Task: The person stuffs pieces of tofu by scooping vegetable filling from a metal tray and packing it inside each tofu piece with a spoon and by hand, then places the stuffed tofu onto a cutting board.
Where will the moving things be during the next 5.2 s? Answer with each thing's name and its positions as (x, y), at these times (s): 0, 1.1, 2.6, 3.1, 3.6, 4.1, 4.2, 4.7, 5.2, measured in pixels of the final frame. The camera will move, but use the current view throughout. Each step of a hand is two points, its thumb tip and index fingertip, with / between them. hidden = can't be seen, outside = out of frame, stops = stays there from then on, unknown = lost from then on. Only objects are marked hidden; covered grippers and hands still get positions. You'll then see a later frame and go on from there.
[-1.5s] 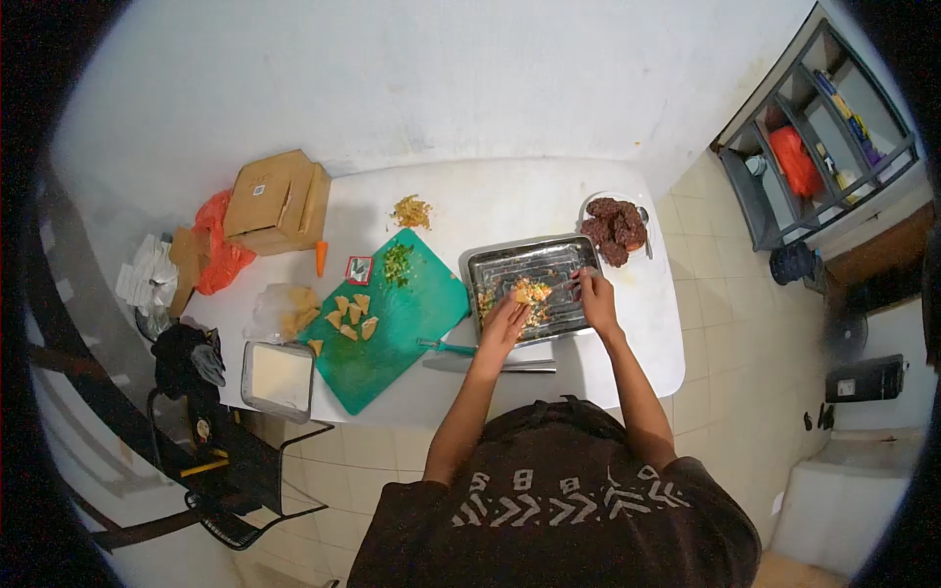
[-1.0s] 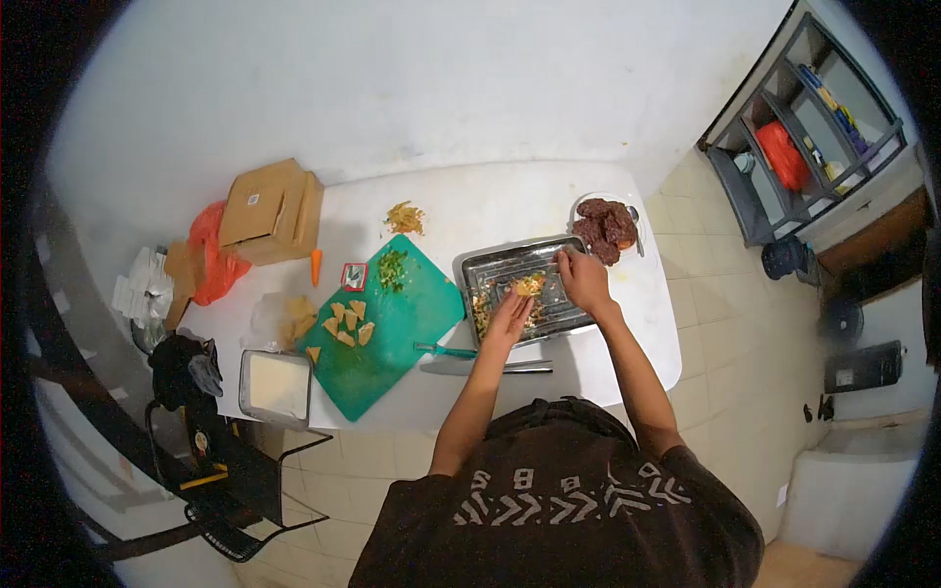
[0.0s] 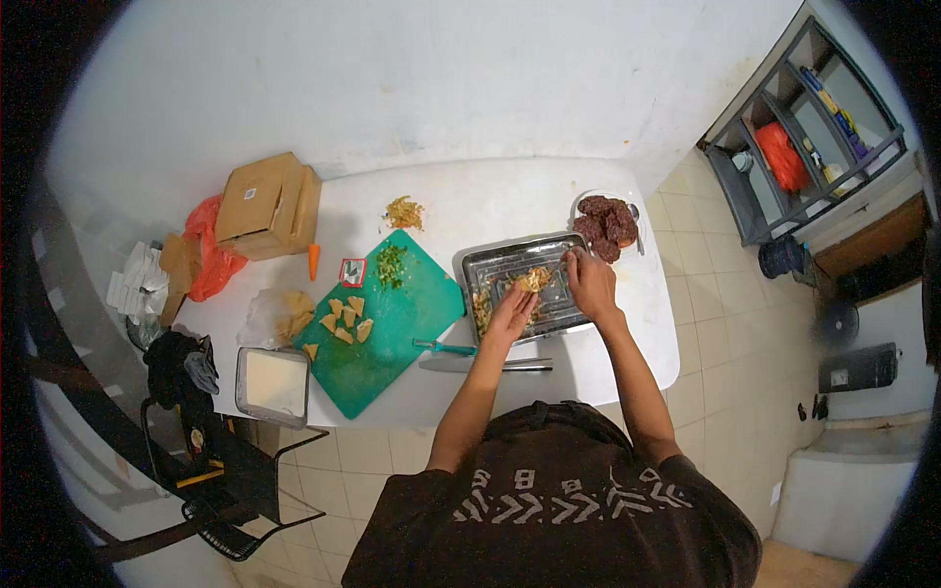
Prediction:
stuffed tofu piece: (528, 282) (522, 280) (516, 287) (516, 290) (518, 289) (513, 291) (511, 294) (508, 296) (528, 307)
metal spoon: (554, 268) (550, 274) (546, 286) (546, 289) (549, 289) (555, 290) (552, 303) (560, 301) (546, 318)
left hand: (516, 284)/(520, 283) (512, 280)/(521, 277) (506, 284)/(513, 285) (509, 287)/(514, 282) (511, 291)/(518, 288) (501, 294)/(507, 299) (503, 300)/(506, 303) (494, 297)/(500, 299) (514, 307)/(520, 309)
right hand: (571, 254)/(571, 260) (567, 273)/(565, 270) (565, 288)/(560, 285) (563, 291)/(560, 288) (566, 293)/(563, 289) (583, 296)/(576, 291) (569, 314)/(565, 306) (580, 316)/(577, 308) (555, 311)/(542, 308)

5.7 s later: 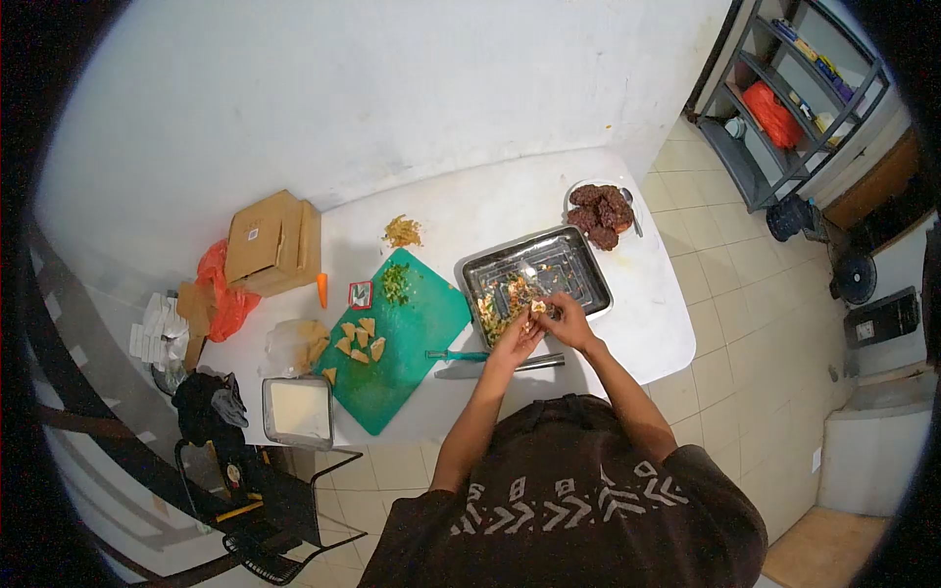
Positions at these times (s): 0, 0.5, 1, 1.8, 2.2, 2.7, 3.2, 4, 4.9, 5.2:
stuffed tofu piece: (538, 307) (551, 298) (528, 300) (520, 286) (516, 285) (511, 284) (508, 282) (502, 288) stops
metal spoon: (548, 308) (547, 302) (547, 295) (541, 285) (534, 284) (538, 286) (544, 291) (534, 286) stops
left hand: (522, 308)/(532, 306) (531, 289)/(532, 295) (517, 301)/(526, 302) (514, 295)/(519, 288) (510, 291)/(516, 285) (503, 289)/(512, 283) (499, 288)/(510, 282) (495, 297)/(498, 290) stops
right hand: (537, 315)/(540, 297) (549, 304)/(553, 292) (544, 307)/(542, 291) (552, 301)/(545, 286) (552, 308)/(543, 286) (561, 312)/(550, 288) (568, 309)/(559, 288) (561, 300)/(551, 288) (558, 304)/(543, 288) (557, 304)/(543, 289)

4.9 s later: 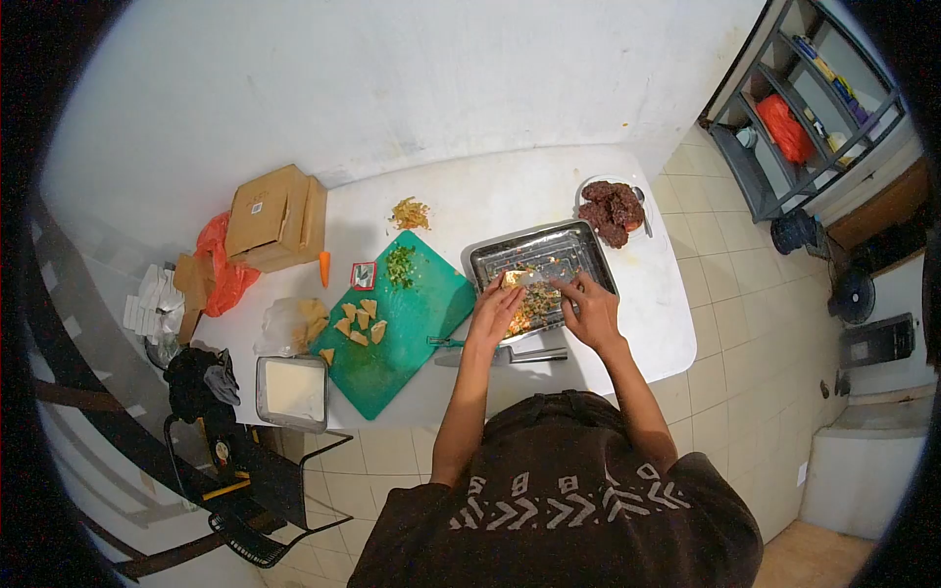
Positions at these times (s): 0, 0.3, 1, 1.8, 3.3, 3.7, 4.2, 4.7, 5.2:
stuffed tofu piece: (510, 279) (511, 281) (498, 287) (492, 295) (530, 275) stops
metal spoon: (543, 281) (542, 281) (565, 287) (548, 303) (564, 275) (565, 271) (564, 277) stops
left hand: (508, 290)/(506, 274) (508, 291)/(506, 275) (492, 298)/(493, 285) (489, 304)/(485, 294) (534, 286)/(536, 282) (534, 286)/(532, 280) stops
right hand: (570, 298)/(556, 281) (568, 297)/(556, 282) (582, 302)/(578, 294) (561, 294)/(558, 296) (590, 269)/(576, 269) (594, 268)/(580, 269) (592, 272)/(577, 276) (588, 271)/(574, 273) (582, 271)/(570, 274)

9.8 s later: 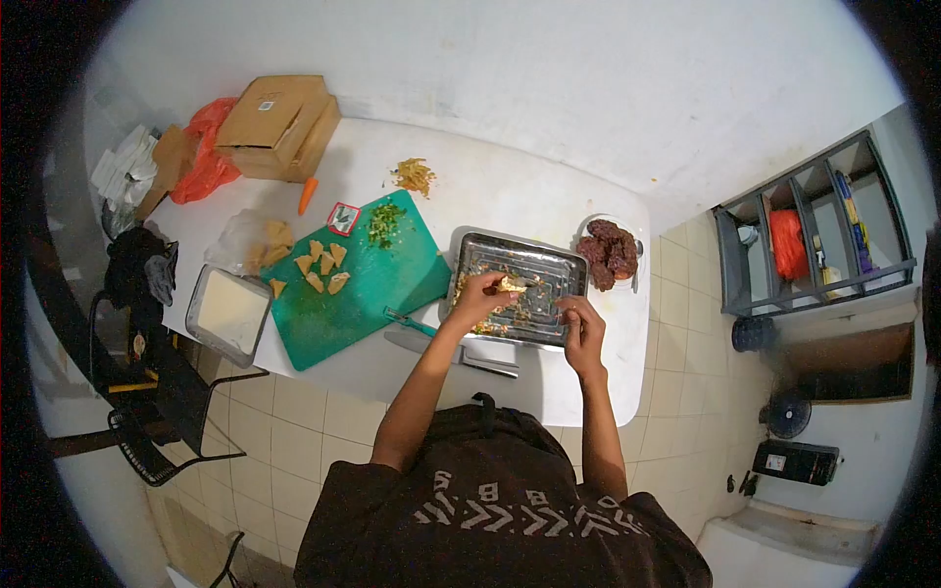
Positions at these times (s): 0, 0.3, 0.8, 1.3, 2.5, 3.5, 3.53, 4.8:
stuffed tofu piece: (512, 285) (511, 286) (512, 285) (498, 288) (497, 306) (506, 306) (506, 306) (503, 296)
metal spoon: (545, 295) (543, 296) (545, 297) (566, 316) (542, 315) (530, 308) stops
left hand: (515, 296)/(514, 286) (514, 294)/(512, 285) (514, 294)/(510, 282) (500, 298)/(494, 281) (488, 307)/(495, 295) (495, 297)/(499, 291) stops
right hand: (570, 308)/(559, 306) (570, 308)/(558, 308) (566, 310)/(558, 307) (592, 317)/(581, 309) (540, 330)/(530, 317) (544, 327)/(538, 320) (544, 327)/(538, 321) (552, 333)/(549, 331)

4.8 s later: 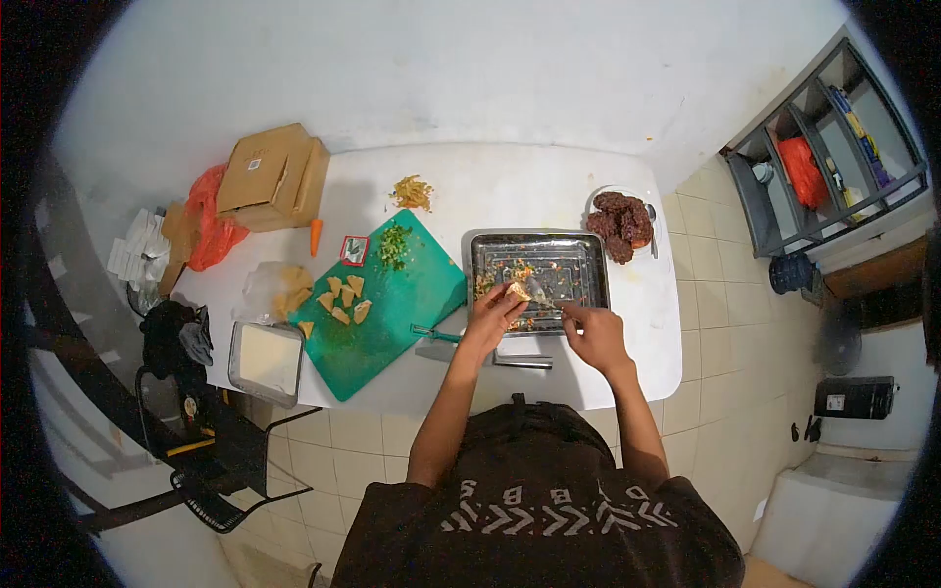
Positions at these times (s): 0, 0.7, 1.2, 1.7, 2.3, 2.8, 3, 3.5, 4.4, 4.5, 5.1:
stuffed tofu piece: (518, 291) (514, 292) (518, 298) (512, 296) (512, 289) (510, 290) (506, 288) (508, 286) (507, 300) (499, 302) (417, 322)
metal spoon: (547, 300) (542, 292) (538, 292) (537, 295) (538, 287) (526, 294) (527, 302) (550, 292) (537, 300) (537, 302) (531, 319)
left hand: (509, 295)/(513, 284) (508, 296)/(510, 283) (509, 299)/(512, 287) (505, 299)/(507, 288) (503, 293)/(506, 284) (505, 291)/(507, 283) (499, 289)/(501, 282) (499, 290)/(498, 282) (502, 306)/(502, 291) (494, 306)/(494, 292) (418, 327)/(414, 316)
right hand: (569, 319)/(567, 318) (568, 309)/(561, 299) (559, 310)/(556, 300) (564, 313)/(556, 304) (550, 305)/(542, 311) (537, 313)/(532, 321) (539, 319)/(533, 326) (560, 310)/(552, 315) (560, 322)/(548, 304) (557, 320)/(549, 305) (548, 329)/(544, 320)

